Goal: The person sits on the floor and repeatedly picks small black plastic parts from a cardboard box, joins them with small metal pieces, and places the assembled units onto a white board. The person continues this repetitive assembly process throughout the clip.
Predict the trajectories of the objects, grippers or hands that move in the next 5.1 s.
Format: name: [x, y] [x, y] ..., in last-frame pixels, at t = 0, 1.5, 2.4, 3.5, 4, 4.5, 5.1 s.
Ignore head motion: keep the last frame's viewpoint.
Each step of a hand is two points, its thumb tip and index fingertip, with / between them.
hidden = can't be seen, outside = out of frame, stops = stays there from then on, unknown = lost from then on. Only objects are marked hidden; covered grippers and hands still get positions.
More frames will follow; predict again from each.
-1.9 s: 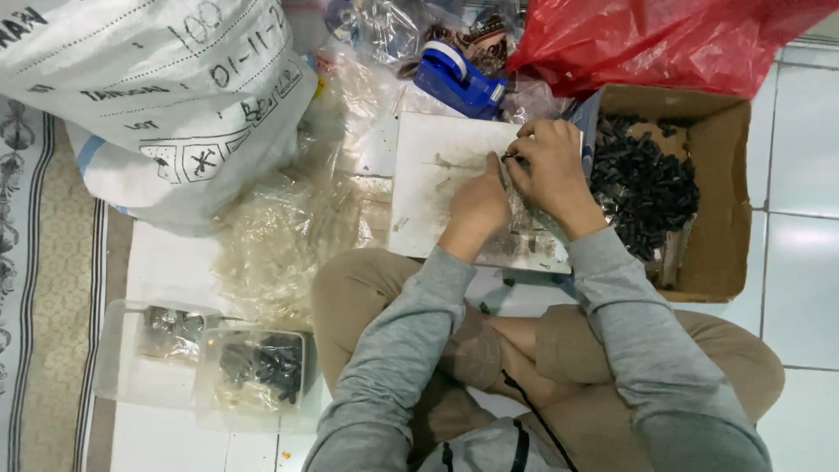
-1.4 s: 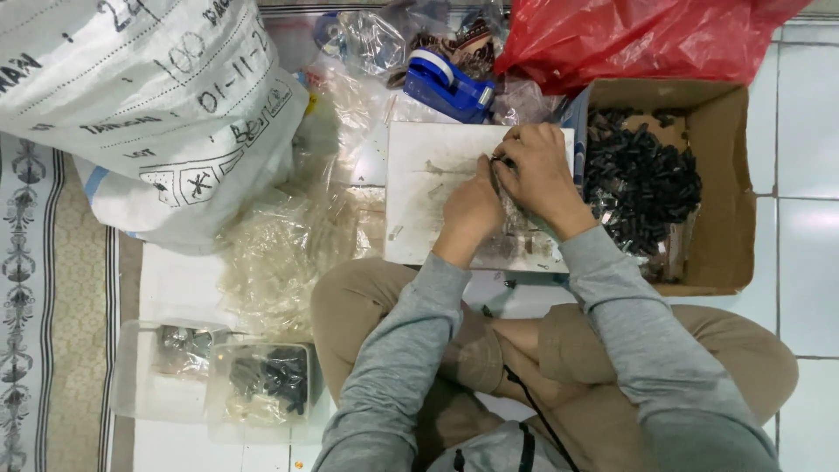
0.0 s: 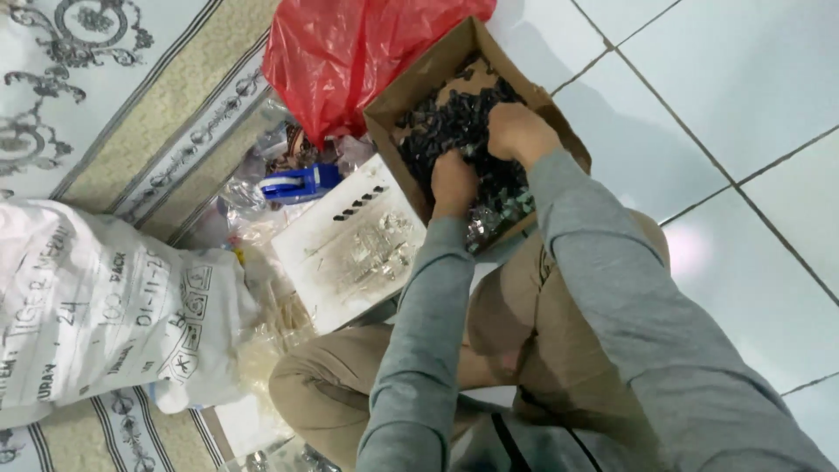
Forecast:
small black plastic part: hidden hidden [366, 239] [365, 226] [366, 234] [363, 239] [318, 238]
left hand: [466, 167]/[465, 165] [480, 154]/[478, 151] [359, 244]/[364, 232] [366, 231]/[366, 223] [370, 235]/[367, 228] [366, 268]/[355, 241] [345, 270]/[323, 244]
right hand: [494, 140]/[499, 135] [480, 152]/[493, 151] [415, 197]/[412, 187] [371, 224]/[369, 215] [370, 234]/[367, 227] [370, 236]/[365, 230] [323, 238]/[317, 235]

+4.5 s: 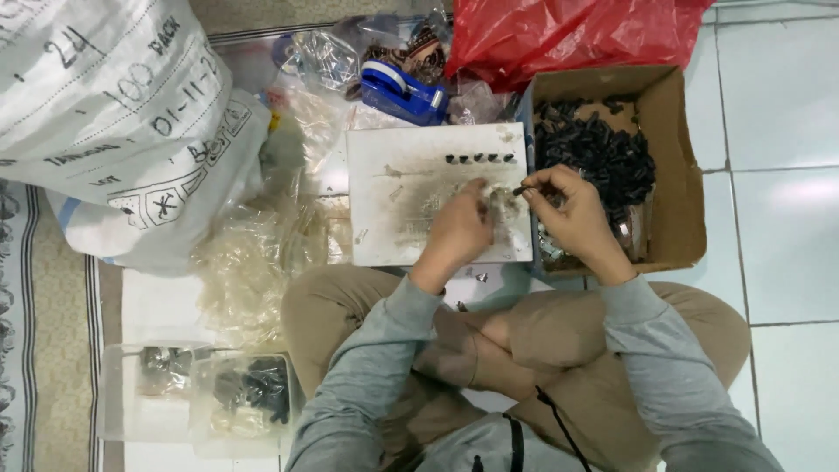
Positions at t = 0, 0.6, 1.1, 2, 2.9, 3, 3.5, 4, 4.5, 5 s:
small black plastic part: [520, 190] [434, 155] [438, 155] stops
left hand: [495, 219]/[487, 185] [433, 204]/[418, 163] [439, 194]/[422, 163] [518, 189]/[506, 204] [571, 159]/[570, 162] [572, 161]/[570, 166] [607, 149]/[607, 155] [556, 182]/[557, 177] [606, 168]/[609, 156] [536, 196]/[539, 186]
right hand: [528, 192]/[527, 183] [435, 159]/[433, 152] [438, 161]/[435, 153] [643, 213]/[656, 202] [616, 168]/[609, 159] [612, 166]/[604, 160] [619, 150]/[620, 158] [624, 164]/[639, 169] [630, 146]/[620, 151] [595, 192]/[587, 190]

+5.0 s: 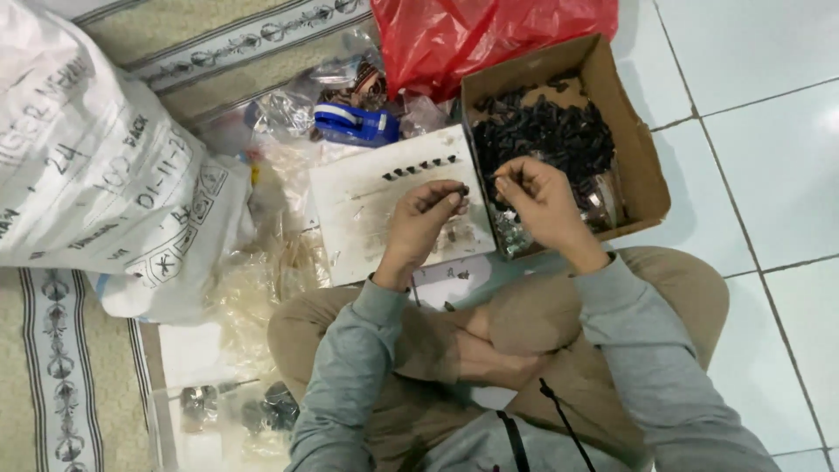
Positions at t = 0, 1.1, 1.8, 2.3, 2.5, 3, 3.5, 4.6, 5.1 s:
small black plastic part: [463, 190] [472, 185] [477, 182] [471, 180] [471, 182] [476, 188] [477, 187] [370, 173] [377, 175]
left hand: [457, 196]/[461, 186] [463, 184]/[466, 175] [467, 185]/[471, 175] [461, 184]/[464, 173] [461, 182]/[465, 173] [466, 188]/[473, 179] [469, 187]/[471, 178] [366, 227]/[350, 197] [362, 219]/[347, 194]
right hand: [502, 180]/[496, 180] [480, 186]/[477, 191] [486, 187]/[482, 193] [478, 181]/[474, 182] [480, 183]/[475, 186] [484, 190]/[480, 196] [485, 189]/[485, 191] [368, 179]/[367, 172] [371, 182]/[373, 175]

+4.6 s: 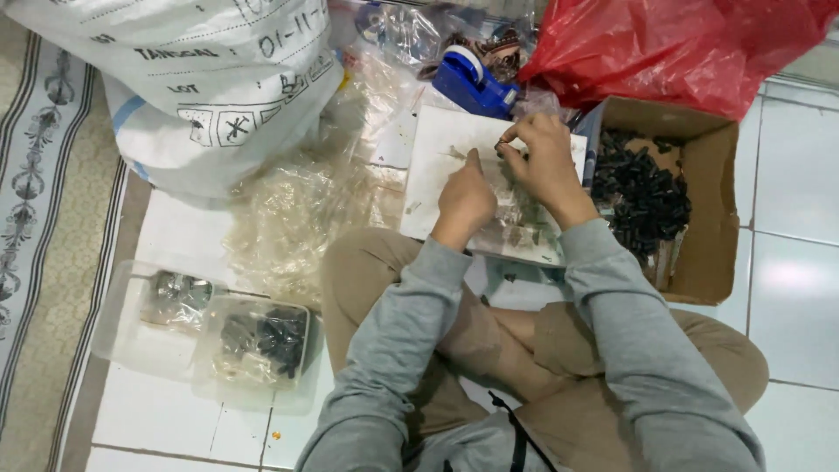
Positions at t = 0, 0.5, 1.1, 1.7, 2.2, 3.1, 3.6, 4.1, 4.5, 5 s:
small black plastic part: hidden hidden hidden hidden hidden hidden hidden hidden [671, 186] [593, 186]
small metal piece: hidden hidden hidden hidden hidden hidden hidden hidden [685, 178] [612, 191]
left hand: [480, 195]/[471, 157] [478, 184]/[465, 152] [480, 179]/[469, 148] [585, 191]/[597, 175] [608, 195]/[611, 204] [631, 196]/[629, 195] [630, 200]/[627, 188] [633, 210]/[631, 203] [670, 193]/[669, 184] [588, 190]/[593, 183]
right hand: [501, 149]/[506, 141] [486, 152]/[493, 146] [488, 156]/[491, 143] [678, 205]/[685, 200] [672, 222]/[664, 214] [654, 204]/[647, 196] [660, 202]/[655, 200] [654, 202]/[650, 210] [697, 181]/[683, 182] [621, 196]/[616, 194]

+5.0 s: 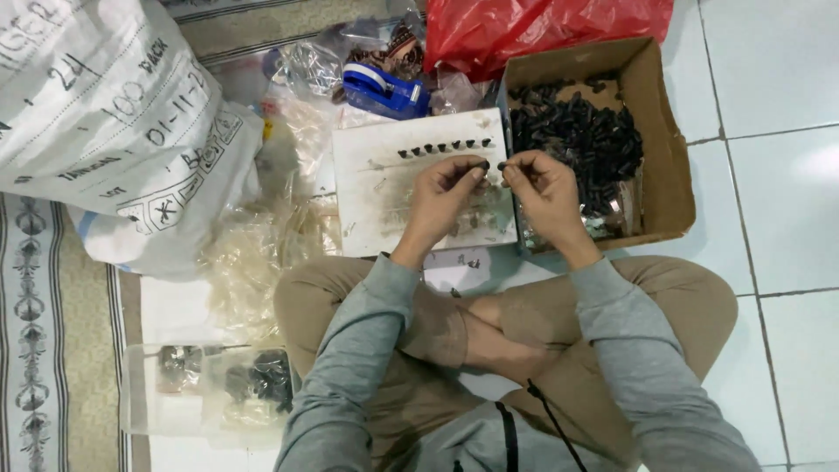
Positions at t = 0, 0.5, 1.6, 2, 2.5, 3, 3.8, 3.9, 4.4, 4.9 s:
small black plastic part: [484, 165] [489, 162] [498, 172] [491, 161] [480, 176] [382, 150] stops
left hand: [479, 171]/[484, 162] [482, 165]/[481, 155] [490, 170]/[496, 160] [482, 164]/[486, 153] [477, 180]/[479, 168] [375, 208]/[363, 169] [385, 197]/[373, 161] [383, 195]/[372, 160] [369, 202]/[364, 170] [422, 214]/[415, 212]
right hand: [511, 168]/[508, 166] [504, 159]/[501, 160] [505, 174]/[503, 174] [504, 163]/[503, 158] [492, 175]/[494, 173] [382, 156]/[381, 150] [386, 157]/[383, 149] [388, 159]/[383, 148] [403, 176]/[401, 163] [515, 214]/[518, 209]

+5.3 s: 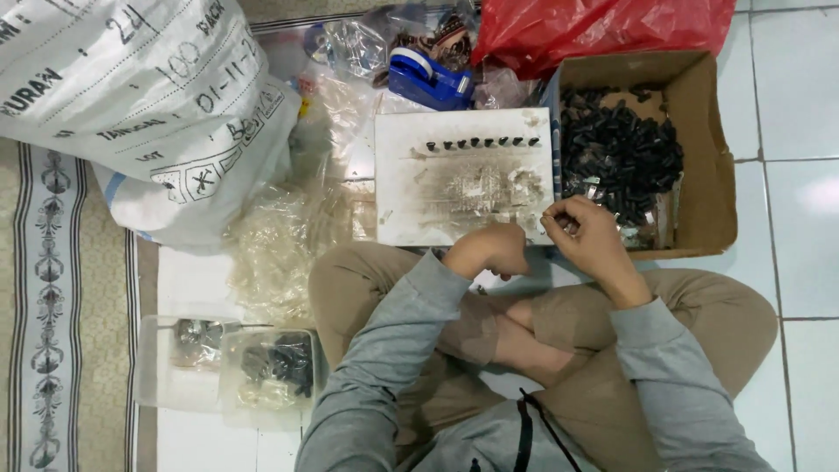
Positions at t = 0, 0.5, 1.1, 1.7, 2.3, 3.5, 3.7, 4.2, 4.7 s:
small black plastic part: hidden hidden hidden hidden hidden hidden [620, 161] [555, 156] [561, 154]
left hand: [531, 270]/[511, 273] [552, 261]/[540, 261] [577, 210]/[580, 203] [596, 159]/[599, 151] [611, 161]/[612, 158] [655, 148]/[651, 144] [618, 165]/[619, 157] [550, 157]/[555, 148] [549, 158]/[551, 149]
right hand: [545, 221]/[548, 217] [551, 220]/[550, 219] [630, 185]/[631, 177] [644, 156]/[633, 160] [650, 166]/[639, 175] [678, 132]/[668, 133] [704, 130]/[692, 125] [589, 154]/[588, 143] [574, 155]/[576, 146]

